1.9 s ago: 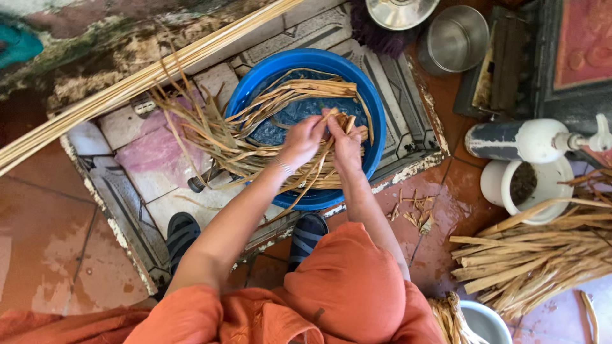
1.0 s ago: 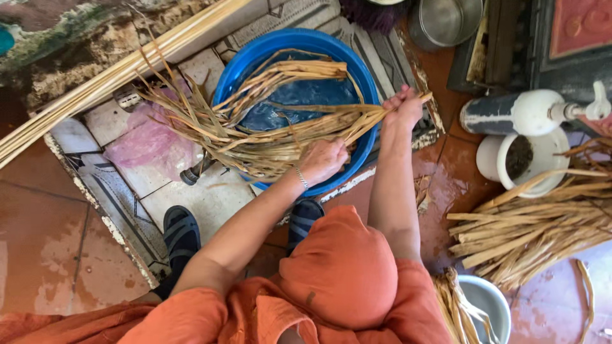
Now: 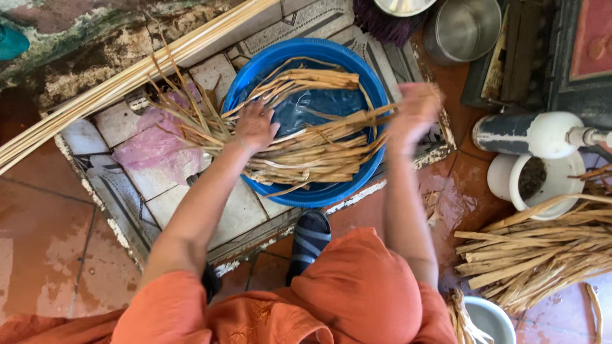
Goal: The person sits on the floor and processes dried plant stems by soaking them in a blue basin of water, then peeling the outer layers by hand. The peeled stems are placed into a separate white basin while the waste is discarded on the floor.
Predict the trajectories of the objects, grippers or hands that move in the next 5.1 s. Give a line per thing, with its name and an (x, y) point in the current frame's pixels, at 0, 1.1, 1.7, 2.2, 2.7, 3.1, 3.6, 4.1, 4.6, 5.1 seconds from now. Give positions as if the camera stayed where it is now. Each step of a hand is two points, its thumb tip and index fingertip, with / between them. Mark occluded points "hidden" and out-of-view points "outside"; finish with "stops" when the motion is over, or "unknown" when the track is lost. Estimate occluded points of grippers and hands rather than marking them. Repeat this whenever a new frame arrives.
bunch of dried plant stems: (349, 124) (319, 142) (328, 140) (339, 134) (355, 134) (370, 134) (386, 132) (320, 148) (339, 143) (335, 137)
left hand: (279, 125)/(271, 109) (284, 179)/(297, 181) (325, 118)/(322, 120) (348, 126)/(340, 123) (361, 141)/(358, 142) (347, 169)/(343, 172) (287, 174)/(284, 172) (302, 166)/(300, 154) (291, 127)/(289, 115) (302, 169)/(302, 143)
right hand: (421, 93)/(413, 90) (323, 111)/(314, 116) (333, 112)/(323, 106) (363, 100)/(355, 99) (397, 99)/(391, 97) (439, 106)/(435, 103) (475, 108)/(463, 103) (322, 129)/(315, 120) (331, 126)/(331, 120) (335, 104)/(331, 105)

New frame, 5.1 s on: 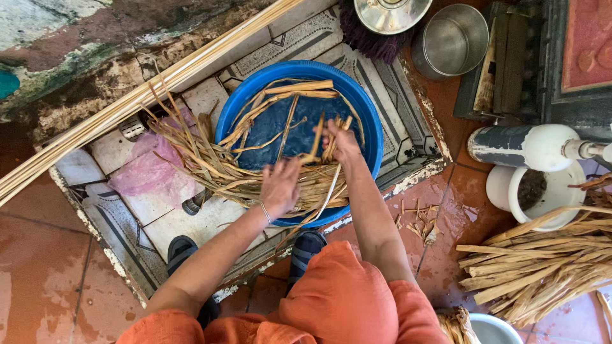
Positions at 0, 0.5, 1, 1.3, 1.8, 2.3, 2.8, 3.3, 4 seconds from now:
bunch of dried plant stems: (330, 153) (330, 143) (345, 138) (359, 138) (395, 144) (359, 133) (349, 137) (349, 140) (373, 128)
left hand: (298, 187)/(296, 161) (317, 132)/(319, 127) (343, 147)/(342, 151) (344, 166)/(341, 168) (322, 206)/(317, 206) (282, 145)/(282, 136) (289, 146)/(288, 134) (329, 130)/(325, 121) (363, 139)/(364, 145)
right hand: (328, 120)/(324, 122) (325, 122)/(325, 111) (395, 85)/(384, 91) (440, 71)/(426, 76) (499, 84)/(488, 86) (335, 124)/(330, 118) (327, 127)/(326, 125) (347, 104)/(341, 99) (420, 65)/(411, 69)

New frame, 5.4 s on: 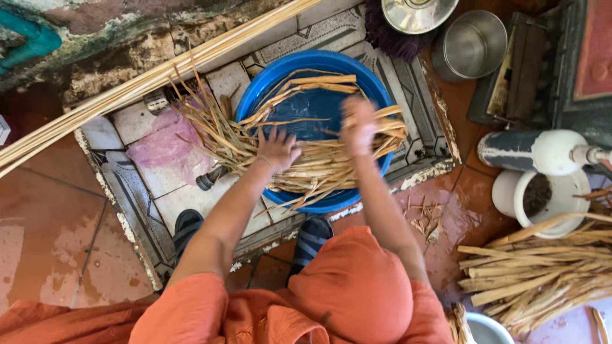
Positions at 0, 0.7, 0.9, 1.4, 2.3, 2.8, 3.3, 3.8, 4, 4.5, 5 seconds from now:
bunch of dried plant stems: (375, 124) (354, 131) (345, 133) (346, 114) (452, 105) (455, 86) (435, 101) (435, 114) (439, 114) (449, 119) (439, 88)
left hand: (301, 152)/(295, 135) (287, 120)/(283, 103) (295, 150)/(296, 134) (336, 104)/(334, 97) (461, 91)/(450, 98) (437, 109)/(430, 118) (388, 154)/(387, 158) (359, 182)/(356, 188) (346, 195)/(344, 199) (309, 218)/(305, 222) (260, 140)/(256, 145)
right hand: (354, 118)/(352, 106) (339, 120)/(336, 119) (347, 107)/(345, 108) (344, 97)/(338, 85) outside/(553, 6) outside (569, 8)/(568, 6) (580, 21)/(580, 22) (584, 19)/(582, 19) outside/(609, 36) (608, 9)/(589, 13)

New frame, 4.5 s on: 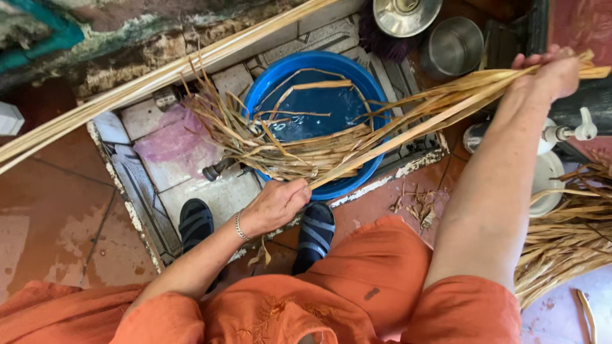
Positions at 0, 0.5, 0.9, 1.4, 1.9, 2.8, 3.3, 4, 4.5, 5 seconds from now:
bunch of dried plant stems: (430, 110) (417, 78) (359, 56) (318, 128) (323, 114) (474, 124) (436, 179) (462, 260) (481, 318) (483, 320)
left hand: (308, 190)/(304, 195) (262, 134)/(257, 139) (282, 110)/(276, 89) (269, 151)/(266, 145) (272, 139)/(270, 141) (357, 128)/(361, 120) (345, 115)/(345, 104) (357, 134)/(364, 124) (327, 93)/(331, 84) (289, 89)/(299, 80)
right hand: (563, 50)/(556, 48) (547, 17)/(534, 21) (401, 48)/(397, 45) (312, 158)/(312, 152) (325, 140)/(321, 132) (585, 138)/(566, 132) (497, 220)/(482, 218) unknown

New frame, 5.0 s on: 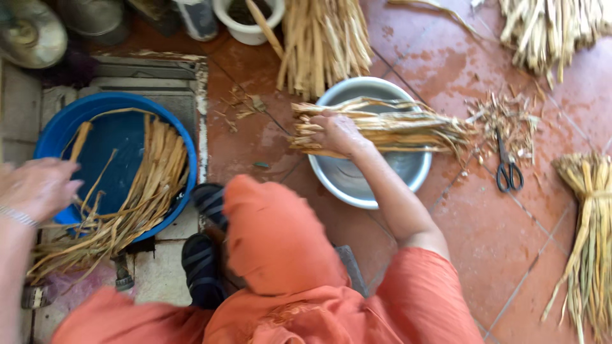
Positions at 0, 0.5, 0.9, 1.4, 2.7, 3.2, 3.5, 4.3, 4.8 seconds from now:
long dried plant stem: hidden hidden (164, 168) (143, 164) (209, 99) (252, 93) (251, 116) (187, 128) (170, 185)
flat dried plant stem: (79, 143) (79, 143) (79, 143) (79, 143) (79, 143) (79, 143) (79, 143) (79, 143) (120, 152)
left hand: (79, 184)/(74, 169) (139, 162)/(138, 157) (162, 169)/(155, 170) (142, 174)/(139, 173) (199, 106)/(201, 114) (210, 146)/(209, 151) (201, 167)/(199, 170) (129, 203)/(122, 197) (147, 162)/(138, 153)
right hand: (314, 136)/(311, 120) (264, 121)/(256, 105) (195, 155)/(191, 150) (179, 106)/(178, 114) (233, 20)/(222, 16) (317, 2)/(311, 0) (345, 3)/(334, 1) (206, 69)/(206, 67) (182, 172)/(173, 172)

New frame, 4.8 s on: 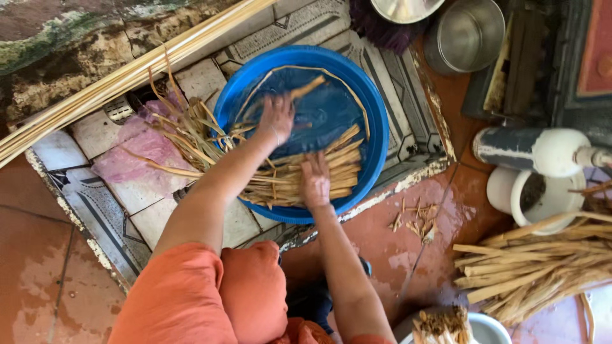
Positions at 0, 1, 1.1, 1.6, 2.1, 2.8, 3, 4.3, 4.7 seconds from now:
long dried plant stem: (287, 167) (369, 190) (383, 202) (381, 251) (367, 240) (367, 240) (369, 247) (364, 240) (383, 237)
flat dried plant stem: (287, 97) (392, 167) (416, 166) (411, 187) (397, 179) (394, 192) (393, 206) (415, 184) (422, 189)
left hand: (288, 118)/(290, 104) (408, 173)/(404, 161) (422, 168)/(413, 161) (394, 182)/(420, 157) (376, 163)/(373, 161) (377, 179)/(373, 178) (384, 198)/(378, 188) (391, 181)/(394, 174) (373, 173)/(374, 166)
right hand: (306, 170)/(302, 162) (420, 151)/(418, 138) (444, 159)/(444, 141) (448, 201)/(453, 184) (431, 186)/(425, 180) (407, 188)/(410, 183) (409, 195)/(411, 190) (463, 168)/(445, 163) (520, 194)/(533, 183)

